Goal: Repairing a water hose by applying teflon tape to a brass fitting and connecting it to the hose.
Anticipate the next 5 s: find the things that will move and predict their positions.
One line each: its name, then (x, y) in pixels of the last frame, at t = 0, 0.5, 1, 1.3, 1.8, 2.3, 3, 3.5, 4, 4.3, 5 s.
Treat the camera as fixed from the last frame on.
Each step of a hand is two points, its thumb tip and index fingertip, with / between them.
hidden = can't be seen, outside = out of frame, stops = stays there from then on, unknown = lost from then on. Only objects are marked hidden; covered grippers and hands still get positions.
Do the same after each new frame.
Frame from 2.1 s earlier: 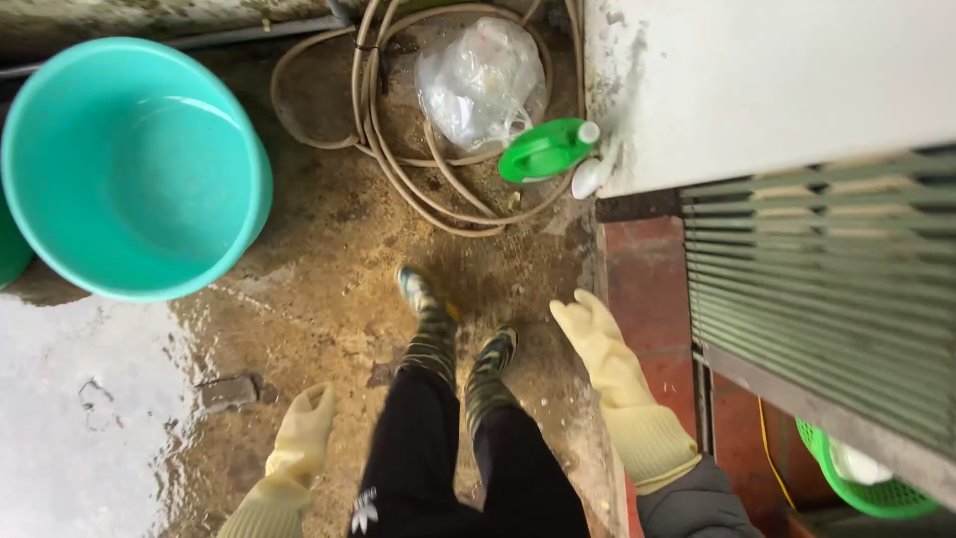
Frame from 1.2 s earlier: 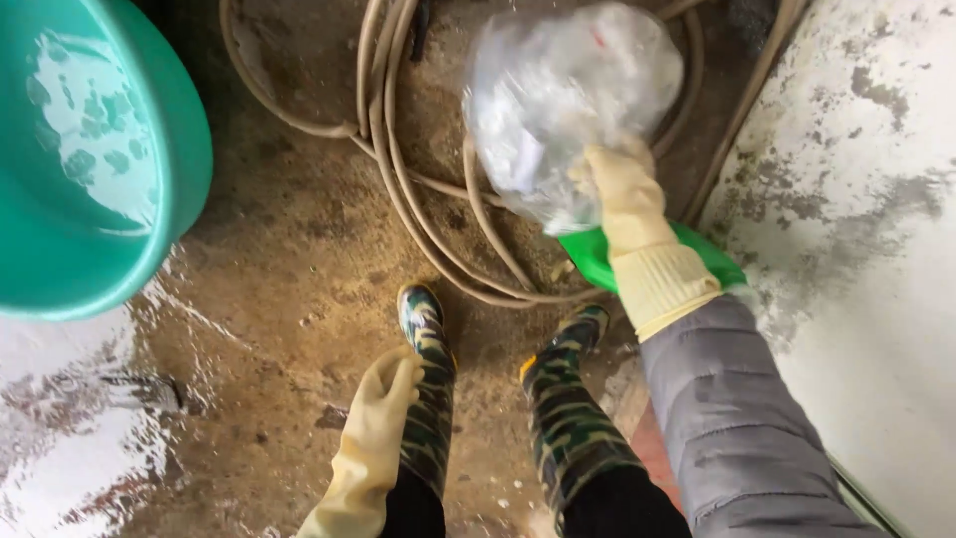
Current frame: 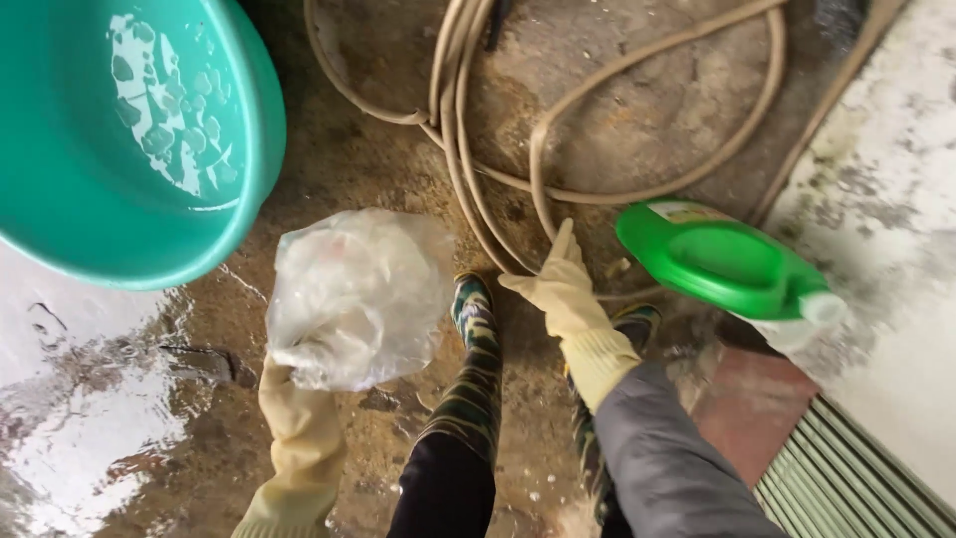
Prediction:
clear plastic bag: (361, 299) (340, 328) (333, 337) (313, 390) outside outside outside outside outside outside outside
beige water hose: (535, 149) (535, 149) (513, 177) (520, 178) outside outside outside outside (472, 392) (493, 351) (493, 351)
left hand: (272, 356)/(277, 342) (276, 367)/(300, 410) (310, 385)/(285, 372) (302, 452)/(266, 427) outside outside outside outside outside outside outside
right hand: (499, 279)/(572, 219) (510, 250)/(564, 203) (513, 284)/(516, 276) (527, 315)/(529, 314) outside outside outside outside outside outside outside

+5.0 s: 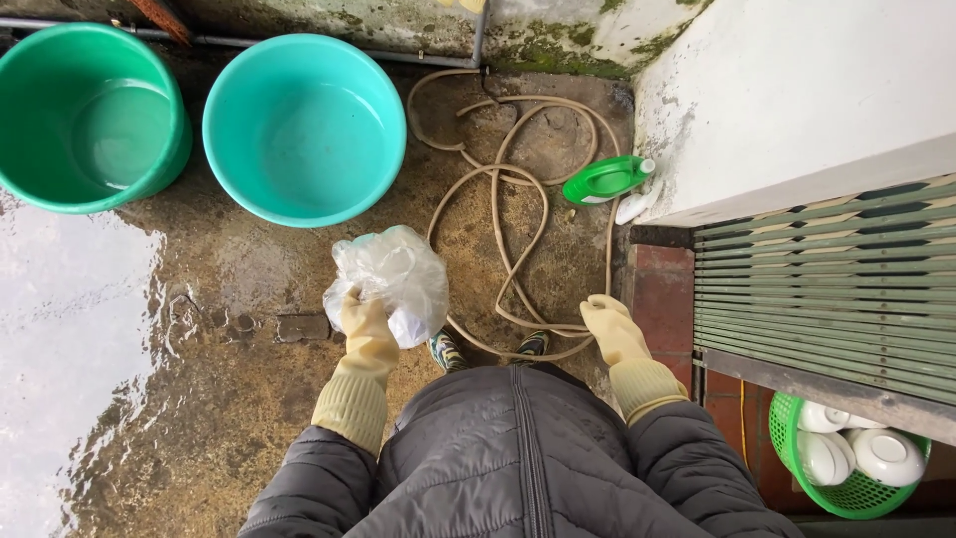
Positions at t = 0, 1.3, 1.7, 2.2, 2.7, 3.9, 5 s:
clear plastic bag: (388, 284) (511, 258) (627, 270) (665, 295) stops
left hand: (380, 303)/(361, 289) (528, 286)/(517, 257) (639, 286)/(628, 259) (524, 318)/(507, 312) (524, 268)/(516, 264) (324, 292)/(328, 269) (70, 327)/(68, 315)
right hand: (578, 317)/(591, 302) (542, 324)/(580, 287) (670, 300)/(672, 303) (688, 306)/(693, 301) (670, 267)/(648, 268) (389, 320)/(352, 291) outside

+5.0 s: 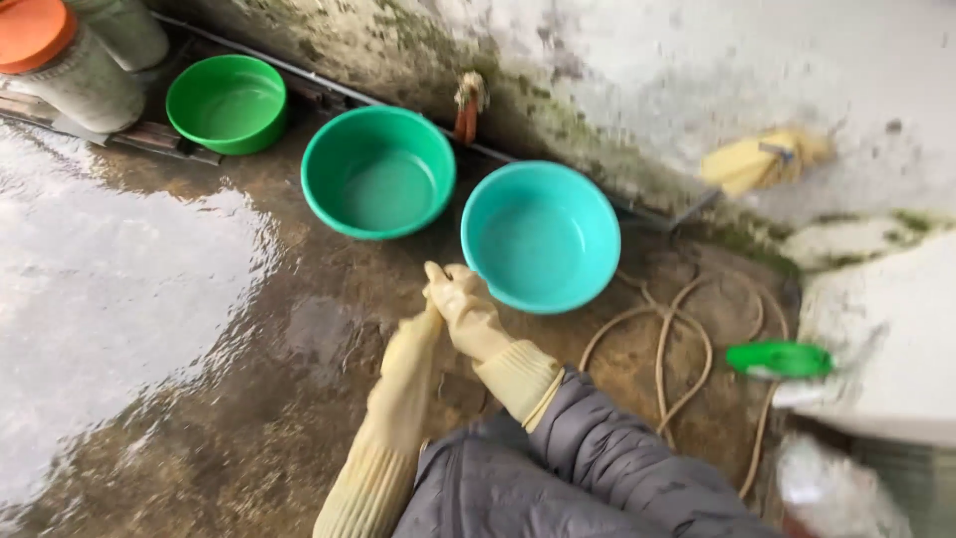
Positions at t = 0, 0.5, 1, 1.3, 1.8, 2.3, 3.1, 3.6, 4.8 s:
left hand: (436, 339)/(436, 329) (360, 253)/(355, 257) (331, 193)/(309, 191) (390, 176)/(390, 179) (442, 189)/(453, 179) (452, 178)/(460, 166) (482, 130)/(468, 132) (440, 127)/(425, 126) (491, 107)/(486, 111)
right hand: (424, 267)/(427, 284) (371, 202)/(353, 207) (404, 189)/(379, 182) (373, 132)/(370, 126) (440, 103)/(448, 116) (463, 181)/(467, 172) (479, 88)/(482, 99) (497, 99)/(494, 105) (520, 91)/(513, 98)

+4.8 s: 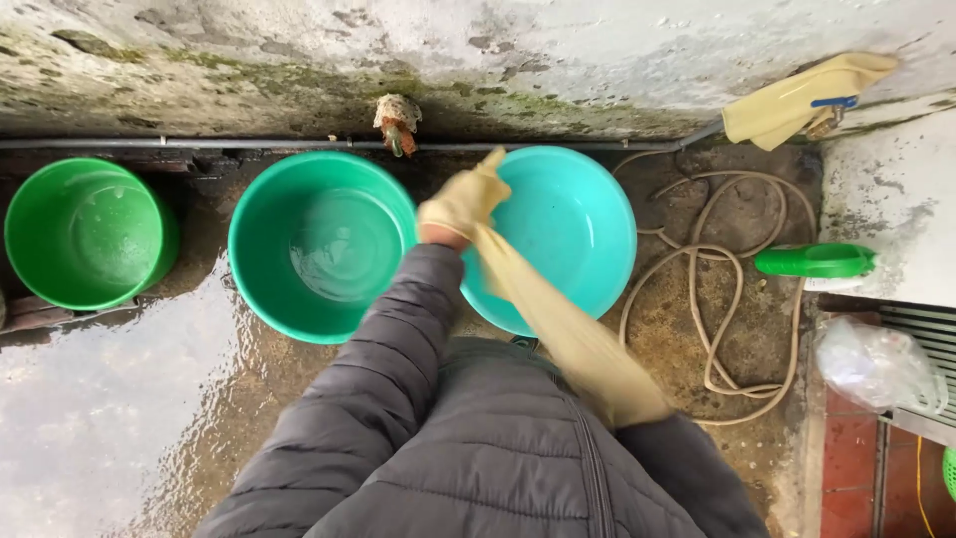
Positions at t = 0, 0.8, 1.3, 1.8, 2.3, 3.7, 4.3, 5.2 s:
beige water hose: (714, 284) (714, 284) (714, 284) (714, 284) (714, 284) (714, 284) (714, 284) (692, 219)
pair of yellow rubber gloves: (515, 269) (552, 267) (527, 203) (405, 121) (389, 134) (389, 134) (389, 134) hidden
left hand: (459, 182)/(458, 199) (565, 314)/(565, 298) (444, 293)/(441, 285) (351, 354)/(351, 352) (450, 270)/(447, 268) (871, 325)/(853, 323) (826, 239)/(814, 240) (717, 229)/(712, 229)
right hand: (567, 333)/(548, 319) (546, 239)/(558, 247) (527, 180)/(552, 180) (320, 102)/(328, 97) (538, 313)/(536, 310) (887, 325)/(870, 322) (802, 204)/(793, 204) (691, 150)/(692, 151)

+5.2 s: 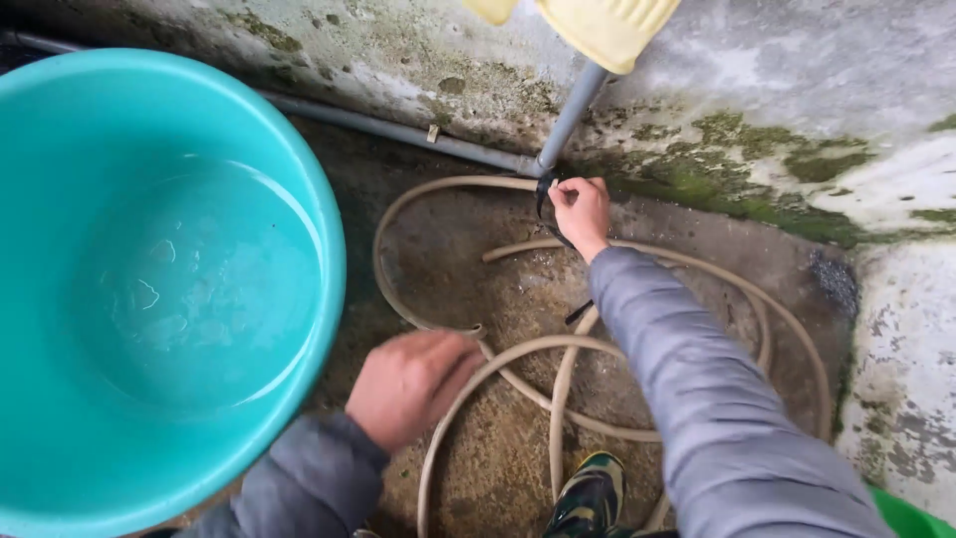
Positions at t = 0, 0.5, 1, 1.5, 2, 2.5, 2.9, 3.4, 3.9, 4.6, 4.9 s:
beige water hose: (560, 336) (545, 374) (552, 370) (562, 369) (562, 369) (562, 365) (549, 386) (560, 366) (531, 361) (516, 373) (524, 361)
black rubber strap: (550, 209) (498, 239) (517, 283) (534, 258) (565, 257) (590, 232) (738, 217) (564, 426) stops
small white hose end ring: hidden (527, 236) (539, 281) (523, 286) (521, 293) (535, 304) (386, 158) (440, 189) (428, 187) (424, 199) (428, 187)
left hand: (476, 360)/(471, 356) (498, 243)/(500, 206) (511, 289)/(484, 249) (492, 290)/(477, 264) (492, 295)/(481, 274) (508, 308)/(501, 292) (386, 199)/(375, 216) (429, 219)/(413, 230) (419, 227)/(413, 226) stops
right hand: (554, 190)/(558, 195) (527, 257)/(534, 249) (506, 260)/(514, 271) (564, 198)/(558, 190) (641, 170)/(627, 175) (677, 154)/(664, 163) (760, 157)/(756, 174) outside outside outside outside

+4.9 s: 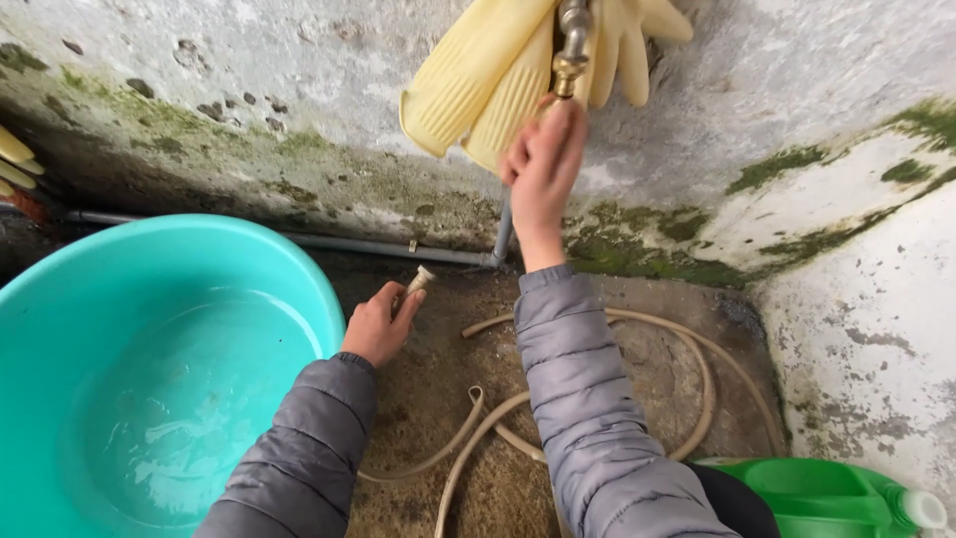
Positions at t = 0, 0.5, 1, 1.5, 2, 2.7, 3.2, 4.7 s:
beige water hose: (515, 400) (510, 402) (506, 402) (505, 398) (505, 400) (506, 398) (526, 391) (495, 402)
brass hose fitting: (553, 108) (438, 260) (460, 283) (487, 334) (489, 320) (497, 331) hidden (439, 308)
small white hose end ring: (424, 273) (421, 267) (438, 280) (468, 336) (472, 321) (482, 331) (523, 345) (473, 392)
left hand: (420, 304)/(413, 305) (417, 287)/(414, 275) (433, 304)/(429, 297) (464, 349)/(452, 354) (459, 343)/(443, 338) (461, 353)/(447, 343) (426, 330)/(408, 325) (419, 310)/(406, 340)
right hand: (558, 121)/(533, 116) (429, 247)/(434, 247) (425, 283)/(444, 291) (455, 358)/(459, 323) (458, 341)/(465, 324) (465, 348)/(478, 341) (499, 346)/(527, 350) (441, 324)/(433, 297)

